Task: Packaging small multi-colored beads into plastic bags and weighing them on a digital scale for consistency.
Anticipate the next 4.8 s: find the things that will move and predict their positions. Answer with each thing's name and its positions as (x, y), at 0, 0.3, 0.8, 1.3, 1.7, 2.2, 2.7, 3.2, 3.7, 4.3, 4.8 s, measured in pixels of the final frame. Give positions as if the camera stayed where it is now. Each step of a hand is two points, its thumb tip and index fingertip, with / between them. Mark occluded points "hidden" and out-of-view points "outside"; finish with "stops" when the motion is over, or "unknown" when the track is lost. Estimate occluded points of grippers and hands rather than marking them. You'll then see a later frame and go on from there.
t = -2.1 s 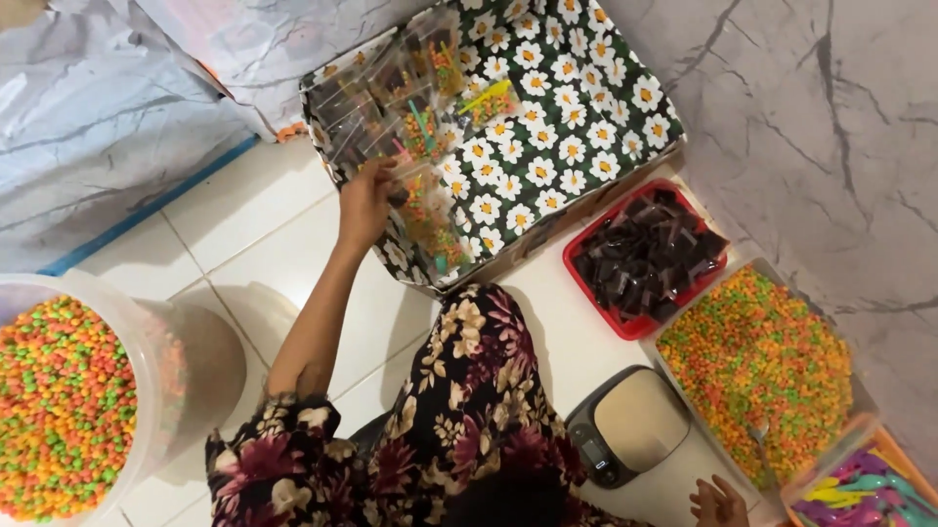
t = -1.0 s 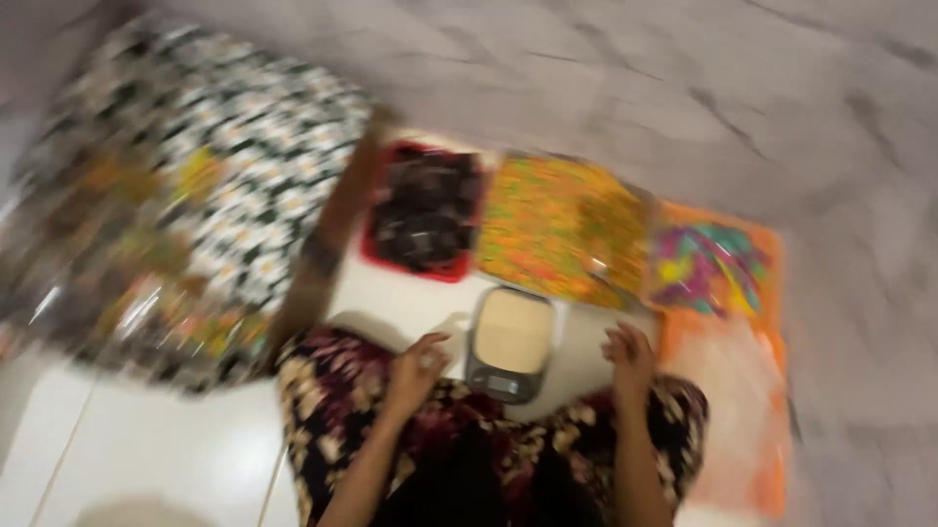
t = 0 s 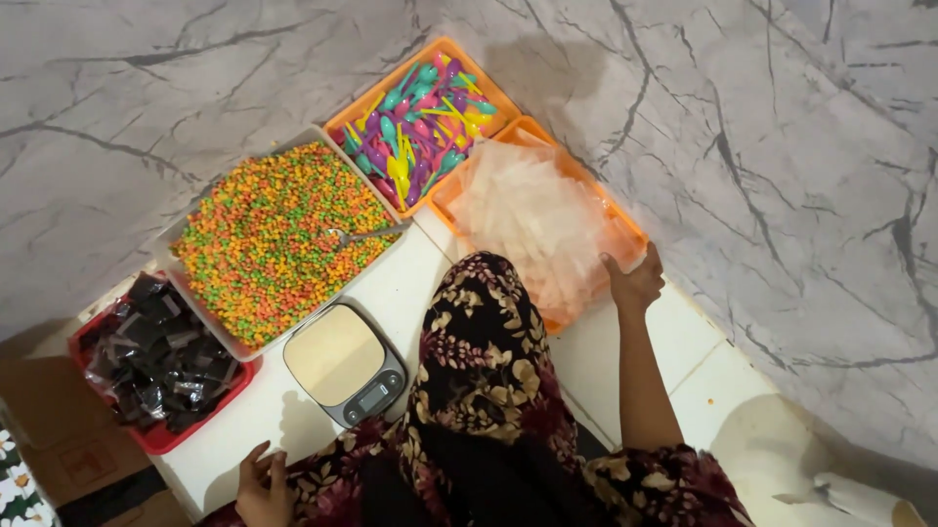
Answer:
clear plastic zip bag: (594, 237) (627, 240) (465, 324) (415, 371) (391, 353) (396, 341) (380, 281) (391, 241) (392, 254) (369, 324) (323, 366)
small yellow plastic spoon: hidden hidden hidden hidden hidden hidden hidden hidden (425, 172) (335, 325) (305, 371)
left hand: (281, 457)/(267, 448) (286, 456)/(265, 443) (408, 373)/(380, 285) (422, 419)/(376, 292) (428, 366)/(366, 294) (430, 374)/(414, 316) (410, 288)/(373, 253) (410, 258)/(379, 218) (416, 275)/(380, 236) (389, 348)/(350, 300) (356, 376)/(311, 331)
right hand: (604, 258)/(652, 245) (638, 264)/(661, 246) (487, 310)/(494, 274) (439, 349)/(430, 328) (420, 349)/(415, 315) (390, 322)/(400, 336) (427, 209)/(430, 204) (417, 211)/(429, 208) (444, 193)/(444, 188) (349, 298)/(353, 306) (302, 359)/(298, 371)

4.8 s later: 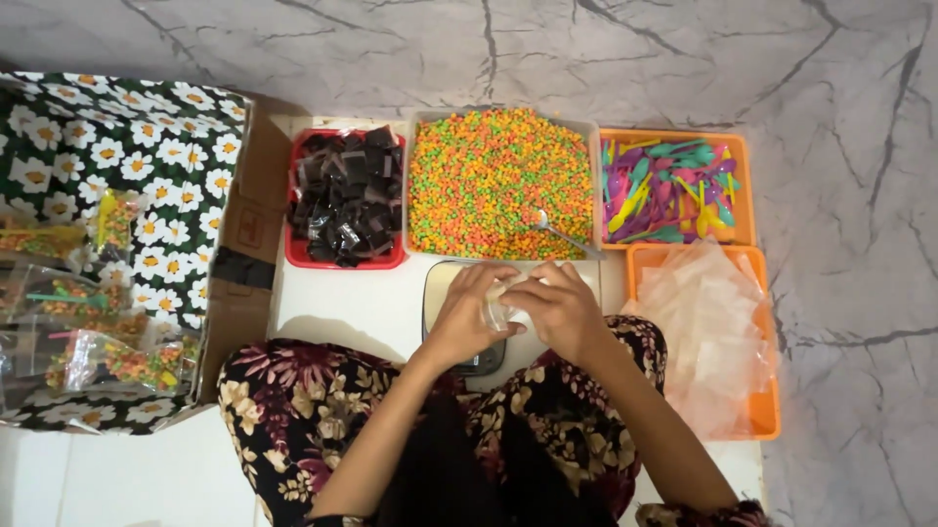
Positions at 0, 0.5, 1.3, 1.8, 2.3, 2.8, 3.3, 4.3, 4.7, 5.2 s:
clear plastic zip bag: (506, 306) (432, 304) (473, 261) (488, 206) (506, 196) (457, 224) (494, 207) (466, 216) (477, 201) (504, 186)
small yellow plastic spoon: (498, 300) (433, 298) (472, 259) (488, 226) (505, 194) (460, 224) (462, 222) (468, 218) (476, 204) (473, 197)
metal spoon: (561, 233) (567, 237) (558, 219) (568, 182) (570, 165) (575, 226) (566, 190) (552, 220) (550, 177) (537, 163)
left hand: (520, 334)/(519, 273) (459, 328)/(441, 271) (501, 287)/(480, 232) (505, 232)/(487, 176) (517, 207)/(508, 164) (491, 240)/(463, 200) (507, 233)/(490, 182) (489, 236)/(465, 194) (491, 225)/(472, 181) (524, 205)/(504, 152)
right hand: (517, 292)/(503, 298) (588, 258)/(609, 243) (567, 213)/(566, 203) (591, 171)/(598, 150) (584, 163)/(590, 136) (597, 214)/(603, 194) (607, 177)/(619, 164) (569, 212)/(580, 200) (587, 162)/(601, 153) (551, 158)/(553, 122)

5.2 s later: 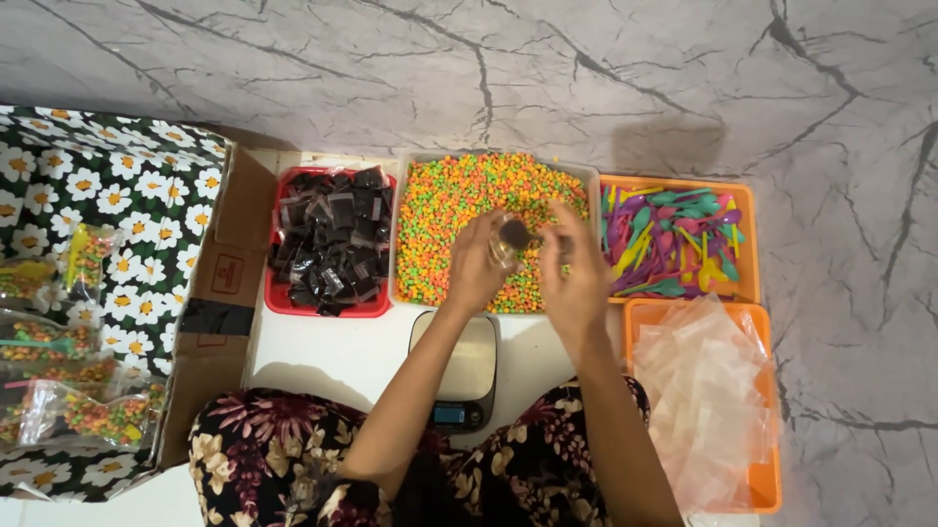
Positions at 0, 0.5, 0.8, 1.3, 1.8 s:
clear plastic zip bag: (503, 247) (468, 268) (449, 256) (486, 253) (454, 257)
metal spoon: (539, 239) (581, 282) (567, 284) (537, 247) (559, 279)
left hand: (523, 267)/(505, 212) (433, 237)/(458, 200) (481, 277)/(458, 226) (508, 272)/(479, 223) (477, 263)/(459, 241)
right hand: (554, 234)/(558, 200) (600, 277)/(610, 258) (601, 279)/(612, 271) (575, 242)/(590, 218) (588, 283)/(608, 262)

